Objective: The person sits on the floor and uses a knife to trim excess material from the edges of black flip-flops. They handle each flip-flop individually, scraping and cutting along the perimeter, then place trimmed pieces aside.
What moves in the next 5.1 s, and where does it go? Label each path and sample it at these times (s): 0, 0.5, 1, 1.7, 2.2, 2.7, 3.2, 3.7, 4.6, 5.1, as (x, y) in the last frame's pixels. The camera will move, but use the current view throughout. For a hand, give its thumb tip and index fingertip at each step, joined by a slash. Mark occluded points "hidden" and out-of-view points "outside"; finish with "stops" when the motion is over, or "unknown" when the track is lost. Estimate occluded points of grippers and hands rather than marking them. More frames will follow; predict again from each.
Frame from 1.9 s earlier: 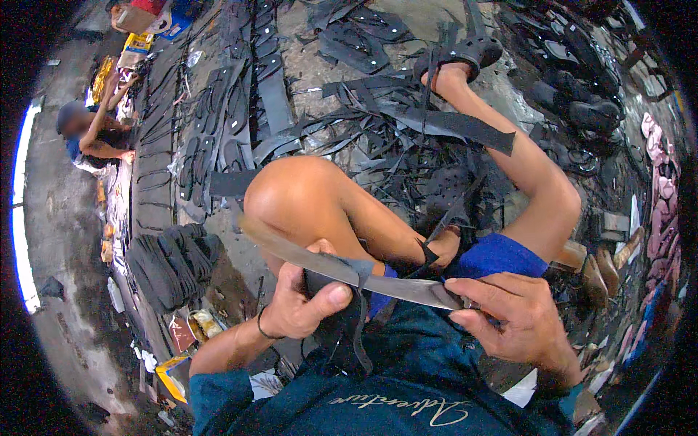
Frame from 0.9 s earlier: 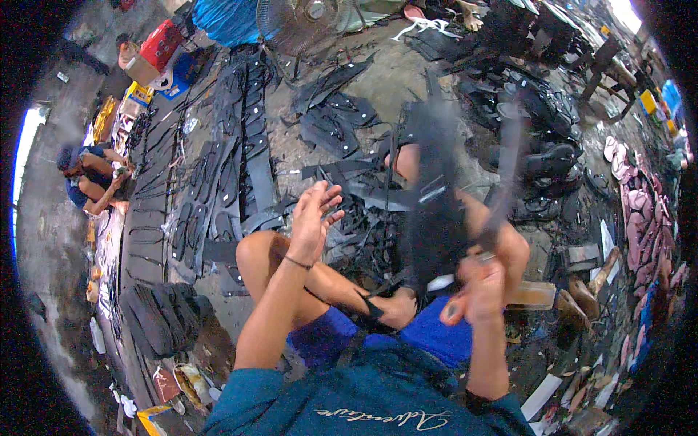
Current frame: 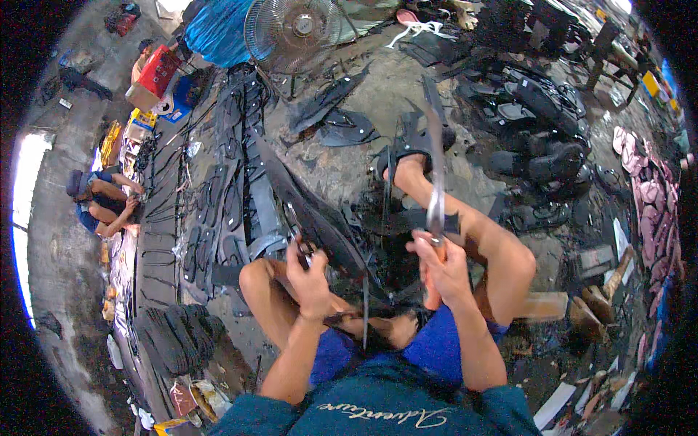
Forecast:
long curved knife with orange handle: (436, 207) (403, 267) (390, 240) (358, 330) (347, 364) (307, 354) (336, 295) (390, 285) (389, 356) (335, 328)
black flip-flop: (318, 223) (347, 319) (355, 341) (281, 363) (306, 391) (316, 402) (306, 323) (336, 314) (329, 317) (323, 326)
left hand: (321, 250)/(309, 235) (305, 279)/(300, 254) (336, 289)/(330, 273) (272, 339)/(279, 292) (302, 369)/(313, 346) (326, 385)/(338, 352) (325, 338)/(347, 315) (350, 321)/(364, 309) (329, 318)/(344, 305) (328, 337)/(338, 327)
right hand: (419, 243)/(416, 236) (379, 338)/(380, 318) (385, 287)/(364, 298) (403, 370)/(406, 353) (398, 390)/(401, 372) (373, 373)/(377, 354) (380, 343)/(395, 341) (399, 339)/(404, 323) (422, 392)/(429, 378) (377, 359)/(376, 343)

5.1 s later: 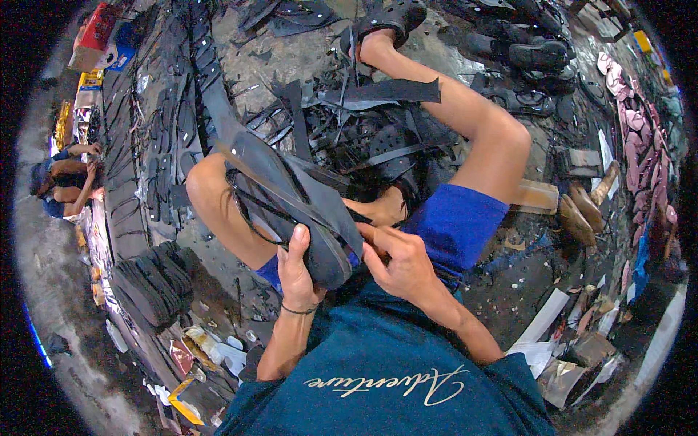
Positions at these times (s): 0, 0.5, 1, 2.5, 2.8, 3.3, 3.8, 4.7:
long curved knife with orange handle: (305, 213) (268, 167) (287, 121) (355, 280) (336, 275) (368, 203) (400, 132) (328, 223)
black flip-flop: (289, 209) (276, 209) (304, 235) (291, 299) (303, 313) (340, 308) (300, 173) (285, 217)
left hand: (297, 225)/(309, 214) (275, 221)/(301, 223) (279, 212)/(281, 189) (272, 270)/(278, 247) (302, 294)/(305, 269) (324, 315)/(322, 286) (329, 206)/(324, 187) (284, 236)/(303, 222)
right hand: (360, 247)/(356, 227) (316, 201)/(313, 181) (316, 199)/(329, 185) (419, 305)/(415, 281) (413, 299)/(409, 272) (355, 248)/(344, 231) (367, 227)/(376, 201) (381, 268)/(381, 248)

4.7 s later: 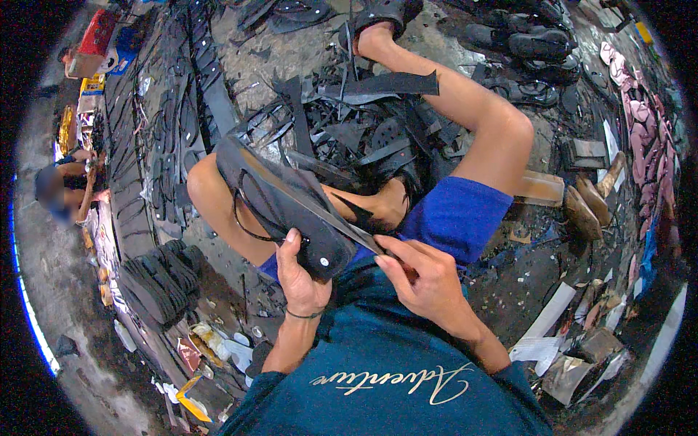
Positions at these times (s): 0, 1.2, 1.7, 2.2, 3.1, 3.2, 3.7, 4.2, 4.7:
long curved knife with orange handle: (327, 218) (279, 199) (238, 145) (291, 86) (303, 184) (277, 166) (360, 88) (526, 230) (514, 197)
black flip-flop: (286, 213) (280, 217) (271, 215) (322, 225) (284, 269) (281, 272) (327, 173) hidden hidden
black flip-flop: (300, 14) (300, 14) (300, 14) (300, 14) (300, 14) (300, 14) (300, 14) (309, 6) (278, 18)
left hand: (285, 232)/(304, 217) (274, 241)/(296, 233) (262, 241)/(281, 228) (333, 269)/(320, 228) (213, 211)/(252, 206) (217, 210)/(246, 197) (243, 124)/(268, 118) (306, 28)/(307, 13) outside
right hand: (382, 262)/(382, 242) (330, 224)/(335, 213) (276, 167)/(279, 145) (300, 164)/(309, 162) (316, 215)/(315, 199) (305, 261)/(310, 244) (373, 191)/(372, 180) (545, 220)/(537, 217) (507, 213)/(499, 217)

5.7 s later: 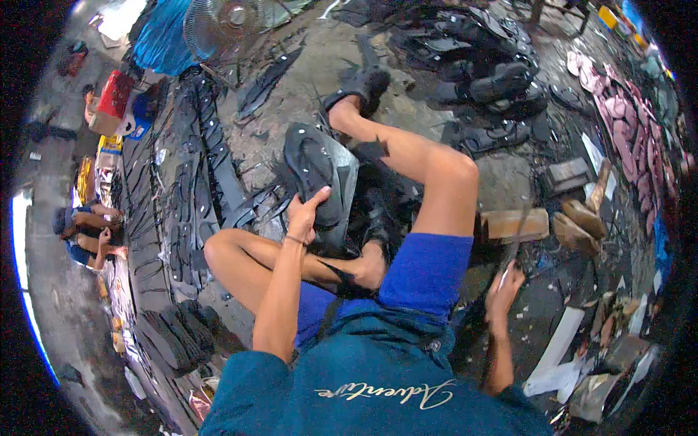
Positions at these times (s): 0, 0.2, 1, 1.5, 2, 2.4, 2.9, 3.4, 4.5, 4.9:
long curved knife with orange handle: (513, 251) (487, 243) (411, 217) (364, 214) (368, 160) (326, 170) (342, 267) (332, 278) (286, 191) (286, 242)
black flip-flop: (316, 174) (273, 192) (275, 211) (286, 223) (287, 214) (291, 216) (259, 235) (271, 248) (276, 269) (256, 291)
left hand: (326, 188)/(322, 187) (290, 205)/(299, 201) (296, 200)/(299, 189) (320, 222)/(324, 209) (324, 245)/(318, 233) (342, 252)/(323, 238) (264, 233)/(286, 222) (286, 260)/(300, 252) (327, 312)/(318, 295) (211, 243)/(215, 232)
right hand: (500, 273)/(514, 258) (481, 277)/(481, 257) (407, 269)/(416, 242) (372, 234)/(379, 230) (350, 237)/(366, 222) (346, 217)/(362, 199) (392, 311)/(390, 289) (375, 314)/(376, 295) (290, 220)/(302, 230) (339, 279)/(332, 259)

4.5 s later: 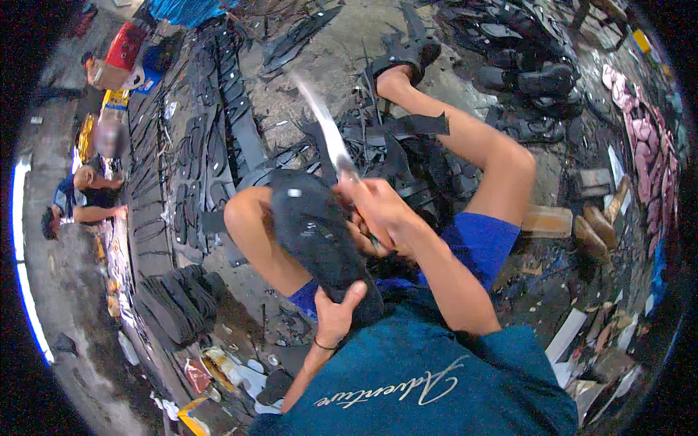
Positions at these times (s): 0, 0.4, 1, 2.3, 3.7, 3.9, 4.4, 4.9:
long curved knife with orange handle: (338, 153) (344, 212) (302, 228) (400, 210) (391, 266) (370, 246) (340, 228) (333, 234)
black flip-flop: (322, 242) (299, 265) (321, 295) (330, 315) (326, 224) (325, 227) (317, 231) (316, 233)
left hand: (366, 292)/(356, 272) (245, 204)/(249, 191) (278, 248)/(281, 227) (354, 301)/(353, 268) (327, 246)/(342, 236) (321, 250)/(339, 238) (315, 256)/(336, 240) (310, 263)/(333, 252)
right hand: (341, 186)/(347, 198) (400, 262)/(397, 239) (367, 264)/(365, 239) (446, 252)/(431, 237) (431, 311)/(435, 289) (410, 289)/(415, 268) (387, 269)/(392, 244) (383, 261)/(384, 244)

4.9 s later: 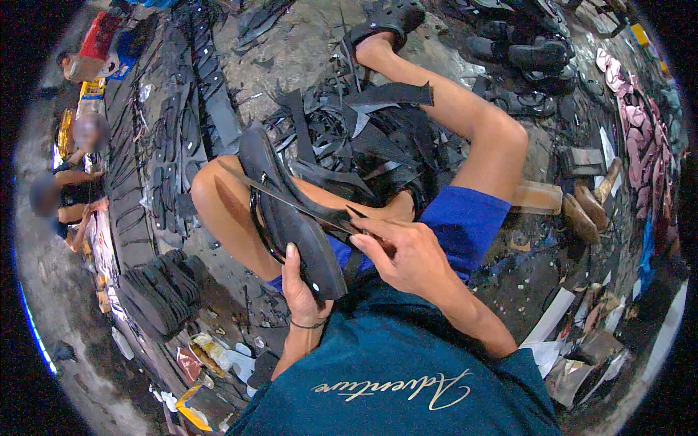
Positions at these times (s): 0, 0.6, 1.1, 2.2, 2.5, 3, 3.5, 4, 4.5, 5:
long curved knife with orange handle: (305, 213) (285, 105) (331, 257) (282, 129) (313, 153) (346, 217) (554, 81) (539, 74) (499, 44) (408, 127)
black flip-flop: (289, 213) (317, 236) (286, 285) (299, 205) (288, 206) (309, 222) (535, 2) outside hidden hidden
black flip-flop: (265, 17) (265, 17) (265, 17) (265, 17) (265, 17) (265, 17) (265, 17) (286, 2) (276, 41) (347, 198)
left hand: (284, 245)/(308, 232) (334, 288)/(316, 244) (240, 221)/(248, 200) (326, 308)/(295, 266) (283, 208)/(314, 187) (318, 223)/(332, 216) (330, 45)/(328, 48) (289, 19)/(269, 1) (238, 84)/(238, 74) (347, 223)/(323, 186)
right hand: (359, 240)/(360, 221) (300, 161)/(306, 165) (389, 285)/(384, 257) (384, 213)/(353, 177) (385, 239)/(380, 202) (398, 258)/(396, 236) (550, 88)/(517, 68) (543, 106)/(506, 80) (471, 73)/(477, 91) (378, 198)/(380, 174)

